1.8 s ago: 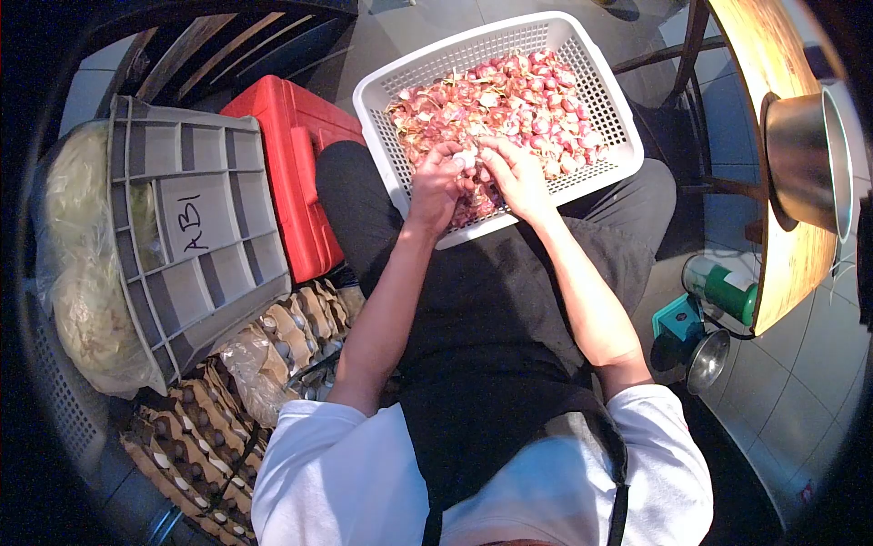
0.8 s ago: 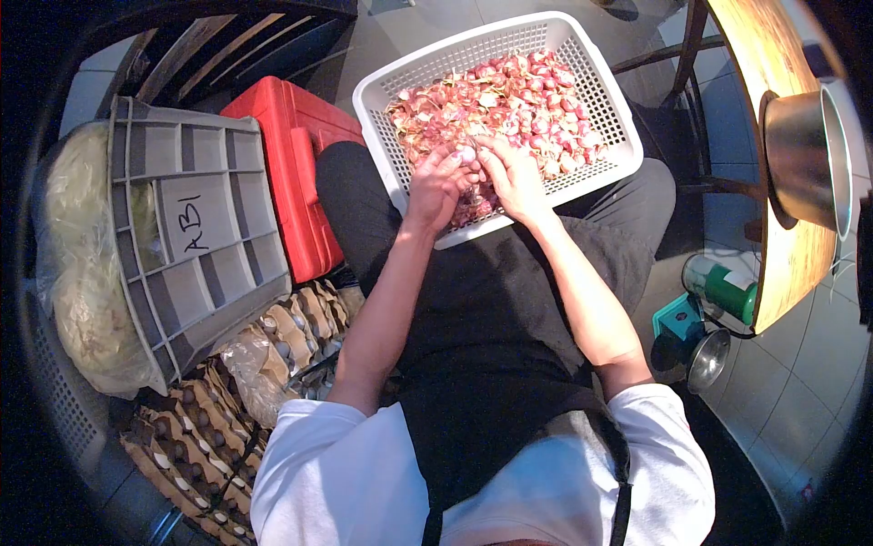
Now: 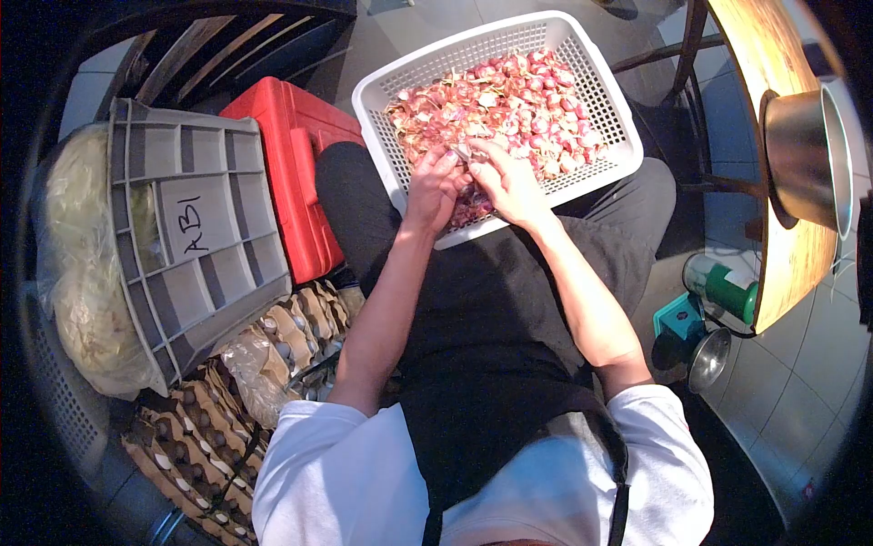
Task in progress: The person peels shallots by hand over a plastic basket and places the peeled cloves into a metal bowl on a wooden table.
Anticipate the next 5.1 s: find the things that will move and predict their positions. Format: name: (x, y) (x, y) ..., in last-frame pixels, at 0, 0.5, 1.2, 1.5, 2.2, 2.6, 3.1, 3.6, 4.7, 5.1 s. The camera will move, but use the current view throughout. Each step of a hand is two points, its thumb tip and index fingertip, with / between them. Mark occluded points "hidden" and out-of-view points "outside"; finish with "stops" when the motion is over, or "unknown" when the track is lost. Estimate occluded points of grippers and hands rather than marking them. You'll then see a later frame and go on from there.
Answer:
right hand: (475, 167)/(474, 145) (488, 152)/(479, 145) (476, 163)/(477, 145) stops

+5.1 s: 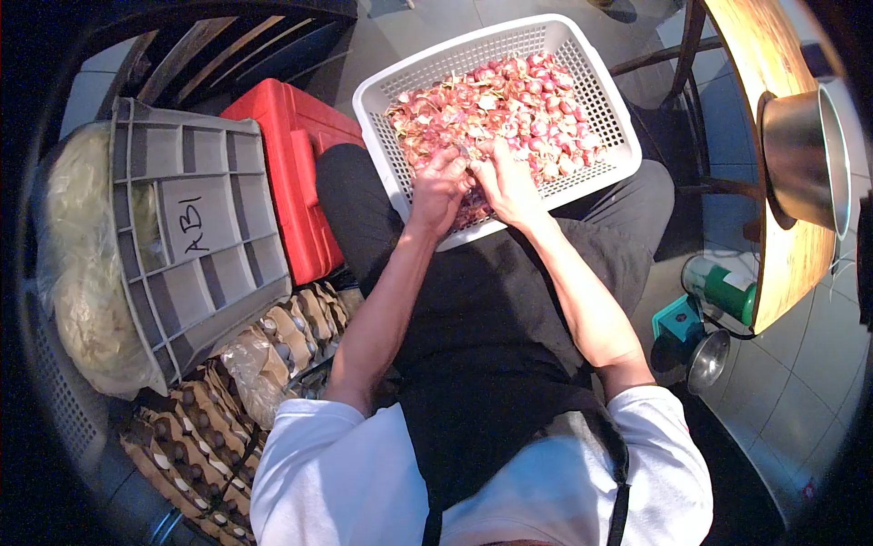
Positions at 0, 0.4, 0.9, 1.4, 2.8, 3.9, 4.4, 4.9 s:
left hand: (458, 159)/(463, 149) (472, 162)/(470, 149) (464, 162)/(466, 151) (468, 160)/(463, 146) (462, 160)/(466, 159) (448, 153)/(464, 150) (439, 151)/(452, 157) (452, 162)/(457, 147)
right hand: (476, 162)/(483, 147) (483, 155)/(487, 152) (479, 160)/(484, 143) (482, 157)/(483, 149) (479, 160)/(483, 141) (501, 147)/(506, 127) (499, 147)/(503, 131) (502, 145)/(500, 137)

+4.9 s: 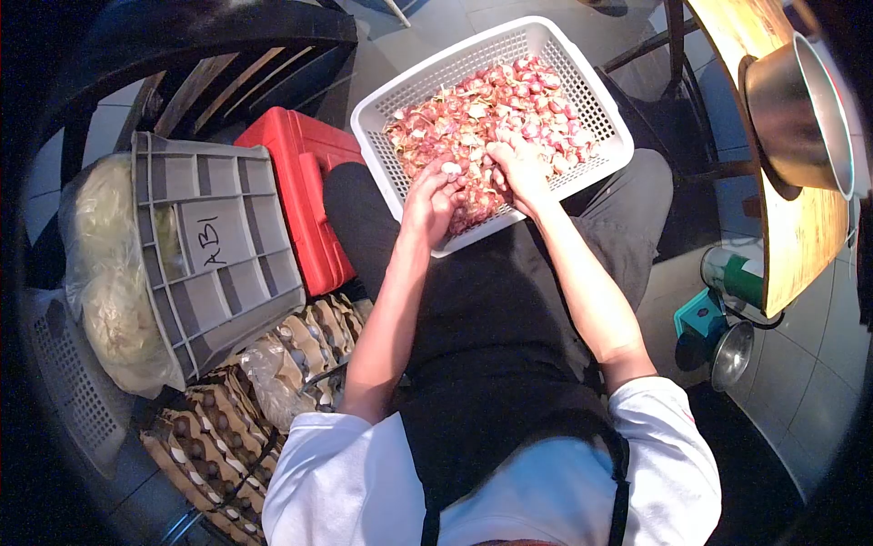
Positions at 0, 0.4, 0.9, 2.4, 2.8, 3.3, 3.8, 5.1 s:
peeled shallots: (450, 171) (456, 181) (449, 186) (463, 124) hidden hidden hidden hidden
left hand: (443, 170)/(449, 156) (464, 186)/(463, 178) (462, 188)/(461, 171) (485, 113)/(477, 107) unknown
right hand: (489, 149)/(488, 142) (490, 148)/(491, 147) (463, 179)/(471, 152) (485, 151)/(485, 143) (486, 148)/(484, 139) (530, 124)/(549, 104) (532, 132)/(540, 114) (538, 128)/(558, 112)

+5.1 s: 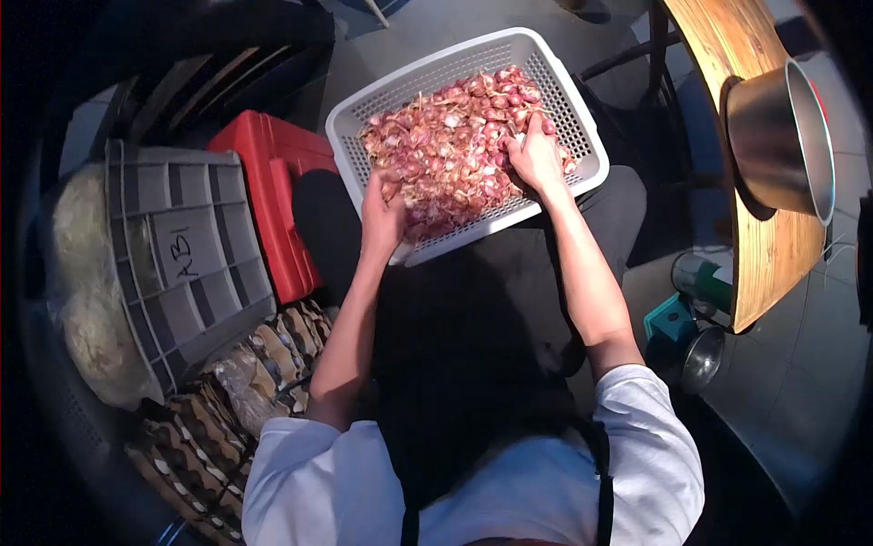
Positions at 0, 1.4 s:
left hand: (394, 195)/(397, 183) (430, 195)/(428, 176)
right hand: (510, 138)/(531, 122) (478, 167)/(490, 145)

